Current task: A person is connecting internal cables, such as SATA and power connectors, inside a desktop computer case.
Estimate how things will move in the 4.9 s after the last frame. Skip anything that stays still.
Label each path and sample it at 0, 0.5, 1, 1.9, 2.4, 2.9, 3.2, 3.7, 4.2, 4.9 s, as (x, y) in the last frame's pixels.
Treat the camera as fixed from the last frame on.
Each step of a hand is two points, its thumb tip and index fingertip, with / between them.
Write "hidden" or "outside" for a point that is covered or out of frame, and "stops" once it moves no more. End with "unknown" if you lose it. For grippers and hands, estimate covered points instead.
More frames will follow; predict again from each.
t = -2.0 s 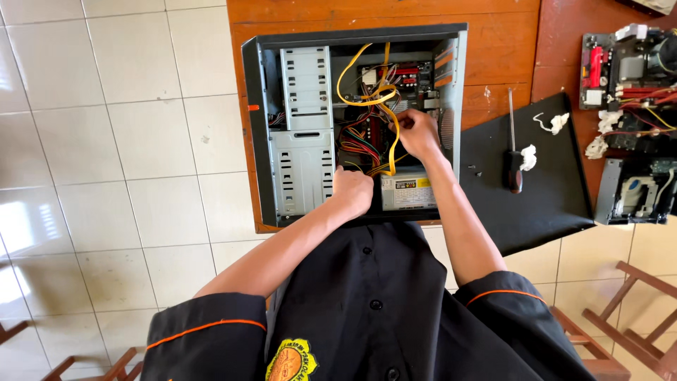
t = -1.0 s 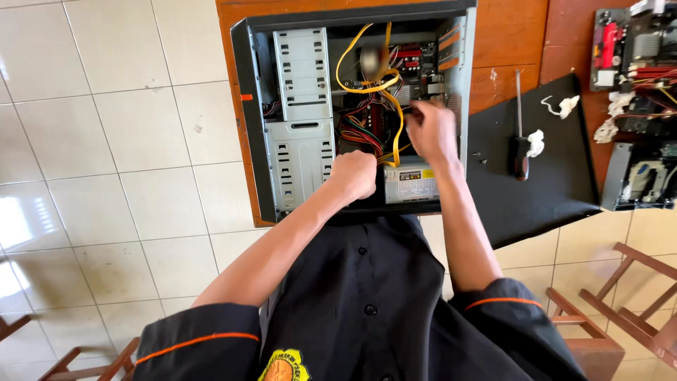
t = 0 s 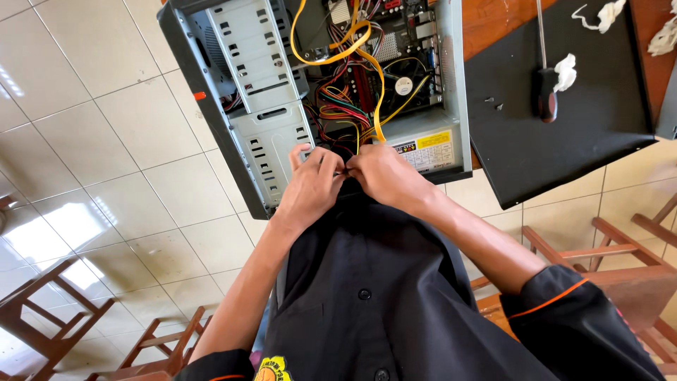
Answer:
left hand: (343, 172)/(339, 171) (334, 173)/(332, 171) (334, 175)/(327, 166) (334, 174)/(328, 163) (332, 175)/(329, 162) (331, 174)/(324, 145) stops
right hand: (351, 171)/(353, 173) (350, 172)/(367, 181) (349, 172)/(365, 178) (343, 169)/(353, 175) (344, 167)/(353, 172) (350, 172)/(357, 173) (349, 172)/(356, 173) (345, 167)/(355, 170) (350, 172)/(361, 176) (348, 175)/(347, 157)

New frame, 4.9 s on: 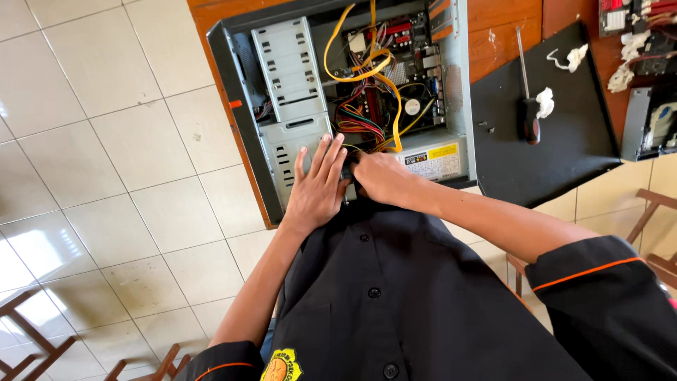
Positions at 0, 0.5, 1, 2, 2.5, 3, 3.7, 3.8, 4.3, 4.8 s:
right hand: (361, 185)/(359, 168) (370, 185)/(376, 189) (373, 185)/(365, 187) (378, 201)/(358, 170) (382, 197)/(355, 165) (388, 194)/(360, 172) (381, 198)/(351, 177) (381, 196)/(353, 176) (377, 192)/(360, 173) (361, 179)/(368, 179)

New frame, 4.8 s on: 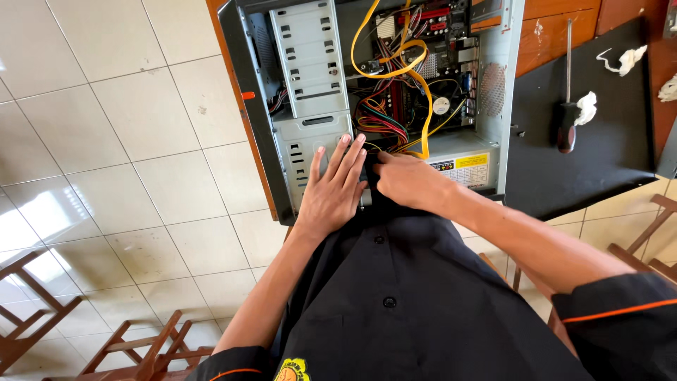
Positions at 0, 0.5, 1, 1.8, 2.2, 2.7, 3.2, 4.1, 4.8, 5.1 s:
left hand: (367, 180)/(364, 149) (365, 180)/(365, 150) (364, 181)/(364, 151) (363, 183)/(363, 155) (362, 186)/(361, 159) (360, 189)/(360, 159) (361, 189)/(361, 161) (369, 230)/(378, 202) (380, 233)/(376, 207) (394, 224)/(377, 204)
right hand: (378, 180)/(385, 180) (373, 187)/(379, 186) (377, 190)/(389, 192) (377, 184)/(389, 185) (376, 193)/(385, 183) (380, 185)/(391, 181) (381, 190)/(392, 185) (410, 224)/(410, 214) (408, 230)/(408, 220) (407, 227)/(408, 219)

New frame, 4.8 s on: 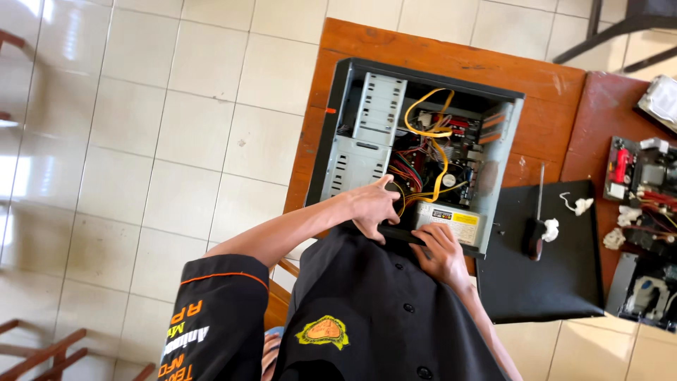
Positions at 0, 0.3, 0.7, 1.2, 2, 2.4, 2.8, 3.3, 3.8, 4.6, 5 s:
left hand: (383, 244)/(385, 225) (395, 242)/(385, 225) (397, 242)/(386, 224) (402, 241)/(386, 226) (425, 128)/(422, 129) (408, 121)/(403, 128) (412, 115)/(411, 121) (415, 112)/(411, 119) (414, 114)/(410, 122) (419, 126)/(420, 126) (417, 124)/(412, 126)
right hand: (409, 242)/(412, 233) (407, 242)/(411, 234) (405, 239)/(410, 231) (410, 240)/(413, 231) (460, 149)/(463, 133) (434, 166)/(438, 158) (423, 153)/(424, 154) (430, 141)/(430, 131) (423, 150)/(426, 126) (413, 157)/(417, 127) (424, 141)/(417, 133)

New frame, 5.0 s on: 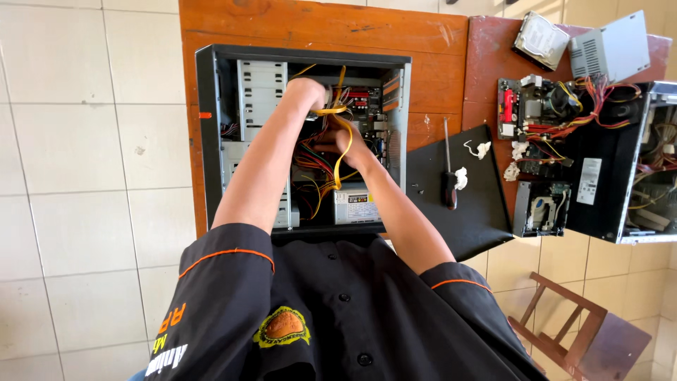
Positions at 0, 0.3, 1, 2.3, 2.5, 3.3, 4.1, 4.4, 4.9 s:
crumpled white tissue wad: (460, 178) (460, 178) (460, 178) (460, 178) (460, 178) (486, 157) (450, 158) hidden hidden
white tissue with twisted tail: (482, 149) (482, 149) (482, 149) (482, 149) (482, 149) (484, 146) (450, 150) hidden hidden
small dark screws: (418, 189) (418, 189) (418, 189) (418, 162) (408, 134) (413, 133) (413, 133) hidden hidden
left hand: (316, 105)/(313, 107) (322, 109)/(313, 107) (306, 94)/(312, 94) (329, 170)/(342, 170) (326, 171)/(337, 167) (312, 164)/(322, 161) (307, 160)/(315, 155) (294, 162)/(303, 154) (297, 163)/(305, 157)
right hand: (327, 123)/(319, 114) (358, 148)/(345, 130) (437, 189)/(426, 207) (410, 156)/(412, 155) (402, 132)/(405, 130) (485, 160)/(496, 148) (452, 153)/(450, 144) (461, 132)/(443, 147) (459, 120)/(447, 130)

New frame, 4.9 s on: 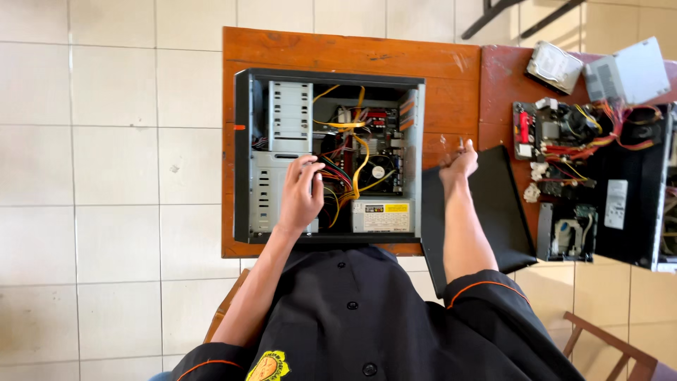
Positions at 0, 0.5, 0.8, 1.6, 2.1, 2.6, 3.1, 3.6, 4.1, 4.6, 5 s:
screwdriver with black and red handle: hidden hidden hidden hidden hidden (463, 184) (462, 192) (458, 171) (458, 121) (452, 119) (452, 117)
white tissue with twisted tail: hidden hidden hidden (430, 125) (445, 125) (459, 111) stops
left hand: (317, 172)/(324, 166) (306, 172)/(310, 160) (289, 135)/(270, 114) (303, 126)/(267, 114) (298, 144)/(265, 118) (241, 177)/(239, 163) (248, 172)/(235, 169) (266, 232)/(246, 224) (265, 228)/(255, 228) (268, 228)/(252, 223) (268, 226)/(251, 217)
right hand: (472, 142)/(460, 151) (443, 136)/(453, 124) (462, 130)/(452, 139) (429, 123)/(449, 129) (444, 120)/(454, 127) (476, 175)/(471, 192) (456, 223)/(469, 223) (449, 202)/(447, 203) (453, 151)/(449, 148) (447, 155)/(452, 157) (432, 220)/(441, 217)

